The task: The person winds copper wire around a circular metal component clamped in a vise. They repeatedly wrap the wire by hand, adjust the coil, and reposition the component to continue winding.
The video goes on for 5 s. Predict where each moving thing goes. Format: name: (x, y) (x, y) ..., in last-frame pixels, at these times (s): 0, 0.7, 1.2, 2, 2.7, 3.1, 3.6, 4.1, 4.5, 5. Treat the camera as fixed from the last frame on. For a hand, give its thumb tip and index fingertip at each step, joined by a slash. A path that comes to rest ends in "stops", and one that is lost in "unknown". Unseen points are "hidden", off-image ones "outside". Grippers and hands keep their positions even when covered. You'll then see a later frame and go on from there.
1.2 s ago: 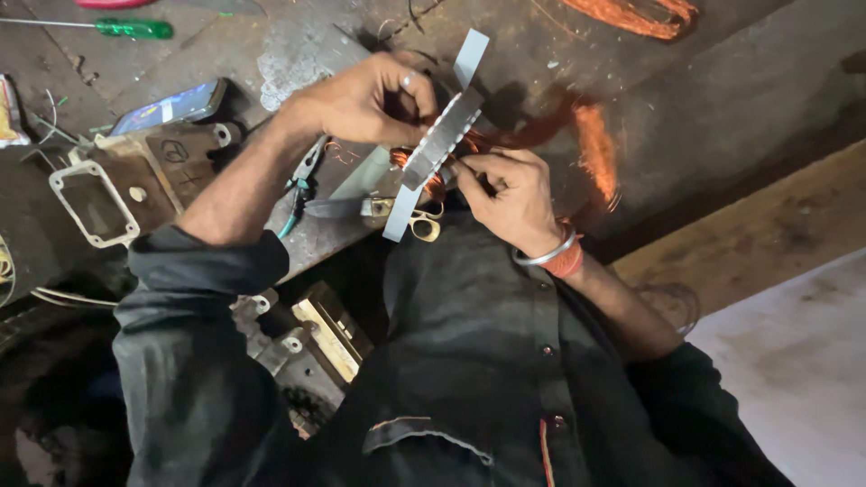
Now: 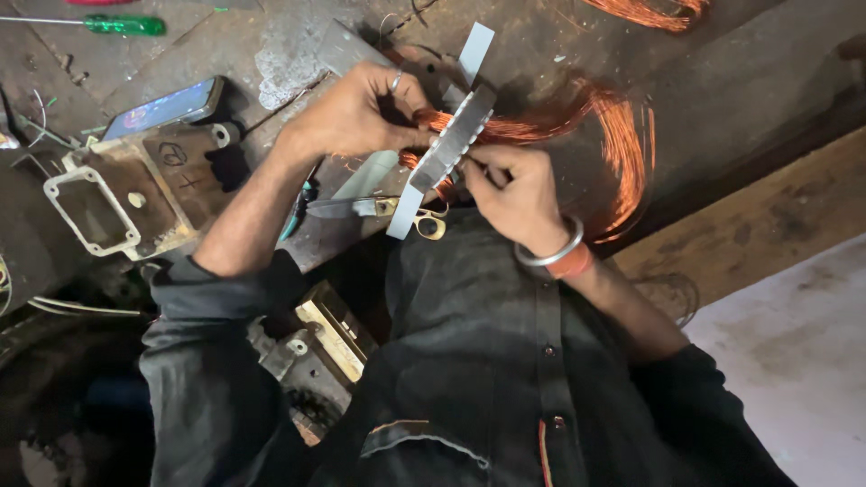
copper wire coil: (568, 114) (555, 95) (557, 108) (546, 101) (531, 113) (535, 109) (563, 138) (570, 145) (576, 159) (572, 154)
left hand: (433, 144)/(424, 128) (429, 145)/(410, 126) (428, 147)/(404, 129) (428, 142)/(388, 127) (426, 155)/(430, 137) (424, 150)/(428, 134) (417, 151)/(421, 120) (423, 150)/(437, 124) (411, 146)/(453, 130) (418, 138)/(456, 122)
right hand: (467, 163)/(464, 156) (470, 172)/(465, 162) (464, 170)/(471, 168) (465, 186)/(456, 174) (477, 181)/(460, 180) (478, 193)/(462, 184) (473, 164)/(477, 141) (473, 181)/(483, 165) (482, 166)/(486, 148) (471, 164)/(473, 152)

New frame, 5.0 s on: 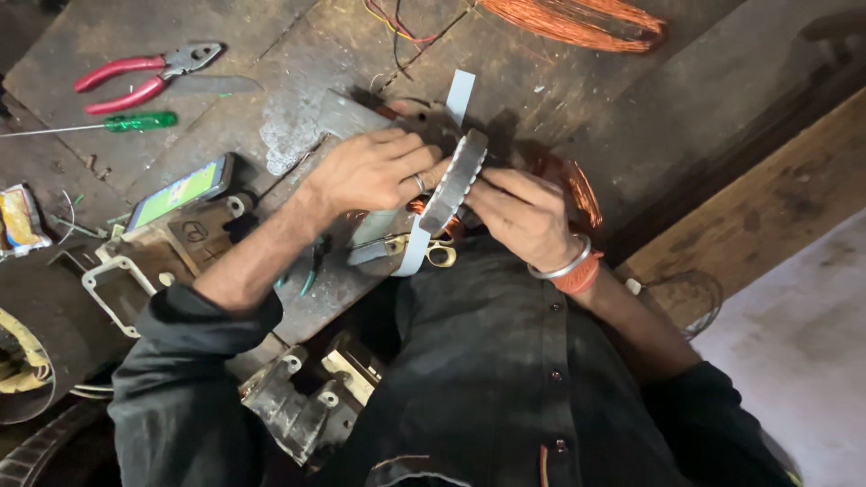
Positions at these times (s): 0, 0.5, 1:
left hand: (415, 178)/(449, 158) (426, 183)/(442, 169) (422, 187)/(429, 177)
right hand: (469, 196)/(470, 185) (482, 198)/(472, 181) (492, 194)/(471, 178)

